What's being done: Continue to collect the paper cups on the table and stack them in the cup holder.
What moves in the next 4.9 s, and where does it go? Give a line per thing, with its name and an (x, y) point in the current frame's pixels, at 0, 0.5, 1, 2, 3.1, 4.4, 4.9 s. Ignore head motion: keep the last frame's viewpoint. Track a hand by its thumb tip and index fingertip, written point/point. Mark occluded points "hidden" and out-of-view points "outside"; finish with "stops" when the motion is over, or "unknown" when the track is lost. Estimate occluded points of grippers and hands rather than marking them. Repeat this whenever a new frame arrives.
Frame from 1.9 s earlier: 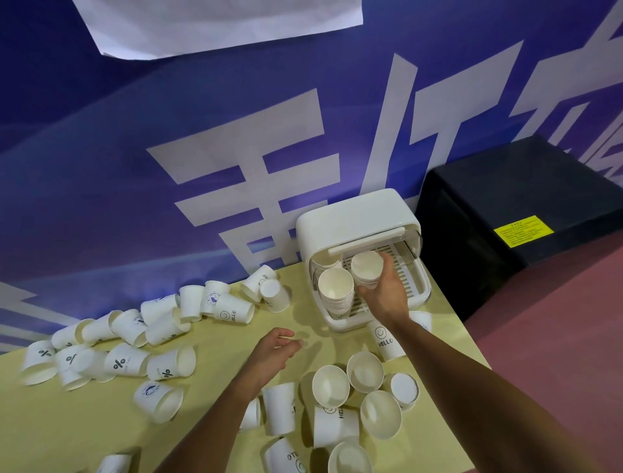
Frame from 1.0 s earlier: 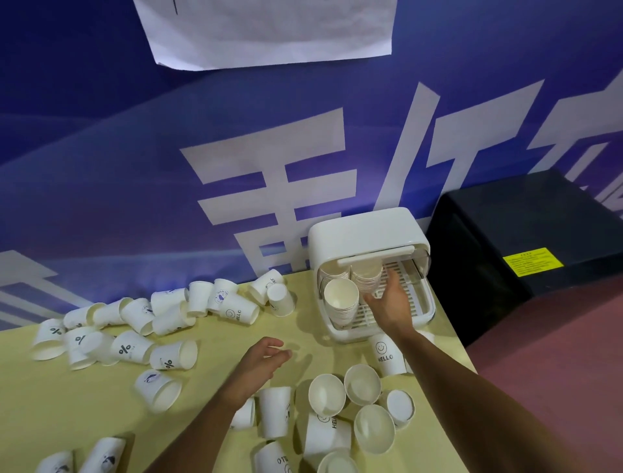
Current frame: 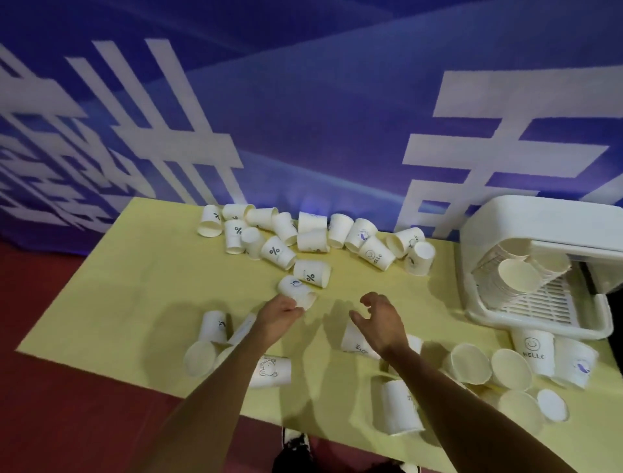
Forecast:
paper cup with blue logo: (296, 292) (296, 292) (297, 290) (304, 293) (473, 298) (541, 291) (533, 301)
paper cup with blue logo: (243, 330) (258, 331) (263, 330) (268, 307) (439, 302) (528, 298) (520, 308)
left hand: (303, 311)/(296, 309) (251, 327)/(245, 312) (263, 330)/(254, 307) (257, 297)/(250, 288) (450, 305)/(436, 297) (448, 315)/(441, 310) (437, 314)/(430, 310)
right hand: (352, 311)/(361, 303) (285, 318)/(298, 302) (291, 308)/(310, 287) (302, 305)/(321, 288) (485, 297)/(486, 292) (535, 301)/(566, 281) (527, 304)/(546, 290)

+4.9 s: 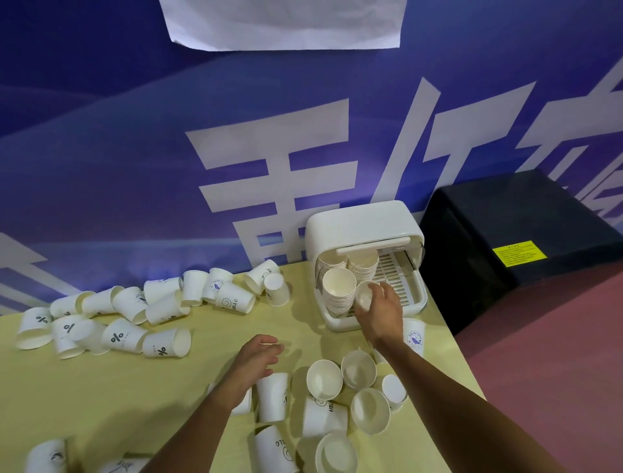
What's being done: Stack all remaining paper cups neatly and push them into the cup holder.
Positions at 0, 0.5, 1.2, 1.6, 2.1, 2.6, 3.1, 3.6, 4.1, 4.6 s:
white paper cup: outside outside outside outside outside outside (65, 468) (183, 367) (282, 339) (300, 332)
white paper cup: outside outside outside outside outside outside (98, 419) (242, 343) (366, 304) (368, 291)
left hand: (282, 346)/(279, 343) (243, 355)/(240, 350) outside outside outside outside outside/(25, 469) (176, 392)/(165, 359) (285, 359)/(275, 324) (309, 347)/(293, 318)
right hand: (357, 304)/(370, 285) (288, 324)/(290, 304) (110, 441)/(117, 408) outside/(55, 472) outside outside/(54, 457) (82, 447)/(105, 392) (224, 358)/(253, 316) (350, 315)/(379, 286) (359, 306)/(381, 274)

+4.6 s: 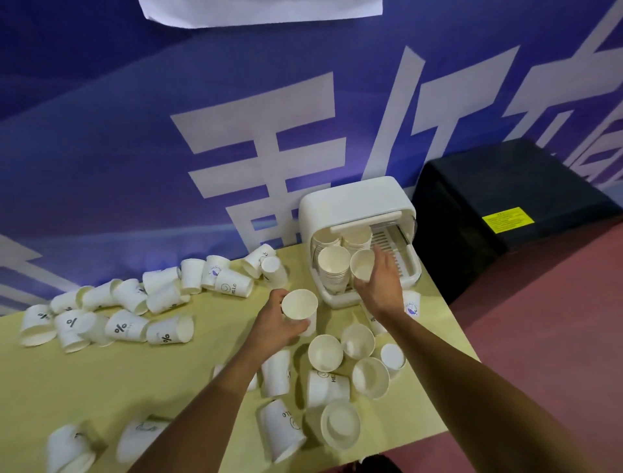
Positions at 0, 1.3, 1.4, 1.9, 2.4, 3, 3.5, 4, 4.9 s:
white paper cup: (300, 310) (357, 288) (371, 277) (367, 266) (367, 272) stops
paper cup with dark print: (70, 450) (70, 450) (70, 450) (70, 450) (70, 450) (70, 450) (77, 447) (104, 439) (203, 328)
paper cup with bear drawing: (141, 439) (141, 439) (141, 439) (141, 439) (141, 439) (141, 439) (129, 443) (137, 440) (236, 317)
left hand: (309, 322)/(291, 297) (323, 328)/(308, 295) (319, 334)/(307, 303) (297, 347)/(292, 322) (262, 355)/(257, 332) (101, 436)/(89, 422) outside/(50, 440) (67, 466)/(77, 422) (195, 346)/(180, 334)
right hand: (355, 281)/(375, 249) (343, 288)/(364, 272) (357, 277)/(383, 260) (358, 274)/(383, 249) (316, 288)/(322, 268) (166, 365)/(171, 339) (116, 465)/(132, 414) (133, 460)/(141, 415) (226, 330)/(246, 305)

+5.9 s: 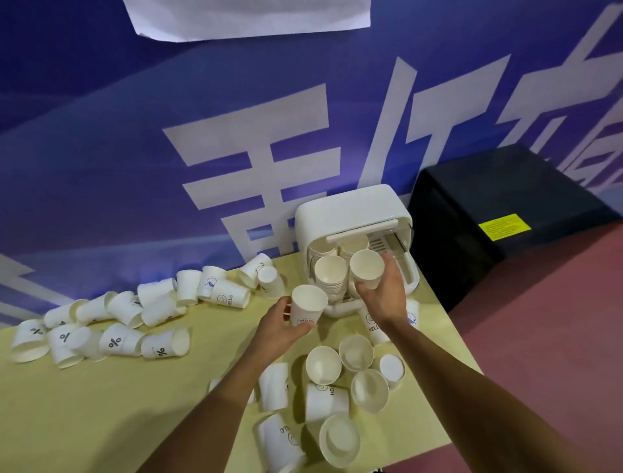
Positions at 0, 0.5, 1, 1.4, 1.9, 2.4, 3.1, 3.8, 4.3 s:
paper cup with dark print: (308, 306) (317, 304) (337, 295) (373, 271) (362, 277) stops
left hand: (313, 322)/(300, 304) (324, 316)/(308, 297) (332, 322)/(319, 296) (303, 334)/(296, 315) (291, 344)/(284, 327) (291, 344)/(284, 328) (287, 344)/(280, 327) (236, 348)/(226, 332) (119, 406)/(109, 395)
right hand: (357, 283)/(375, 257) (349, 285)/(362, 270) (327, 300)/(344, 277) (360, 280)/(384, 253) (356, 289)/(373, 262) (354, 286)/(367, 264) (353, 287)/(366, 263) (274, 304)/(284, 276) (156, 354)/(167, 324)

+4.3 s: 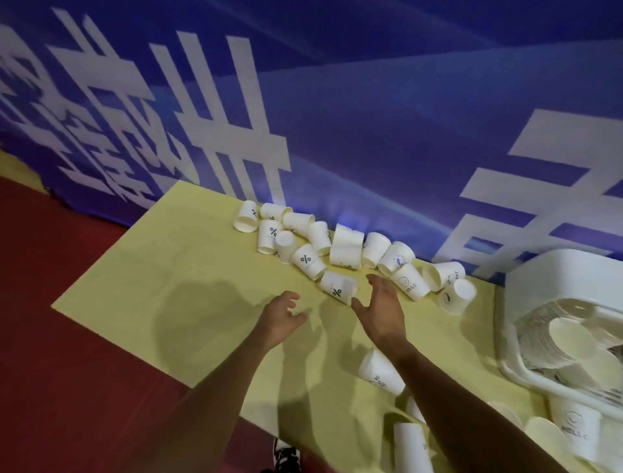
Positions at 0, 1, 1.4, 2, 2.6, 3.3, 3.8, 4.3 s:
paper cup with percent sign: (338, 287) (342, 293) (378, 296) (505, 345) outside outside hidden hidden
paper cup with percent sign: (309, 261) (307, 260) (327, 277) (447, 320) (537, 358) (538, 357) outside outside
left hand: (307, 317)/(299, 301) (321, 258)/(293, 259) (339, 282)/(315, 266) (456, 332)/(444, 296) (543, 380)/(526, 340) (546, 378)/(523, 342) (565, 400)/(546, 359) (534, 383)/(518, 355)
right hand: (354, 299)/(369, 278) (337, 305)/(359, 285) (372, 300)/(395, 290) (497, 346)/(534, 334) outside (610, 367)/(615, 361) outside outside

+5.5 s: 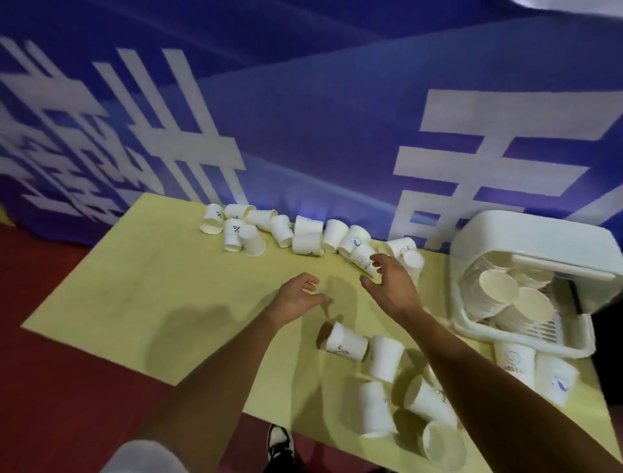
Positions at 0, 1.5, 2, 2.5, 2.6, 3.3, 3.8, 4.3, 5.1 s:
paper cup with percent sign: (234, 234) (234, 231) (245, 245) (323, 234) (346, 237) (463, 295) (460, 303) (467, 301) (585, 302)
paper cup with percent sign: (252, 240) (247, 238) (270, 236) (365, 235) (397, 242) (561, 308) (540, 293) (544, 307) (548, 305)
left hand: (328, 297)/(319, 284) (239, 237)/(225, 232) (249, 249)/(237, 244) (325, 240)/(314, 229) (349, 243)/(337, 230) (466, 307)/(451, 273) (458, 317)/(451, 291) (469, 315)/(458, 288) (470, 328)/(458, 304)
right hand: (361, 278)/(372, 260) (242, 242)/(249, 226) (267, 242)/(285, 232) (361, 248)/(388, 239) (391, 257)/(419, 240) (534, 322)/(565, 310) (521, 304)/(550, 291) (531, 306)/(571, 296) (558, 301)/(606, 291)

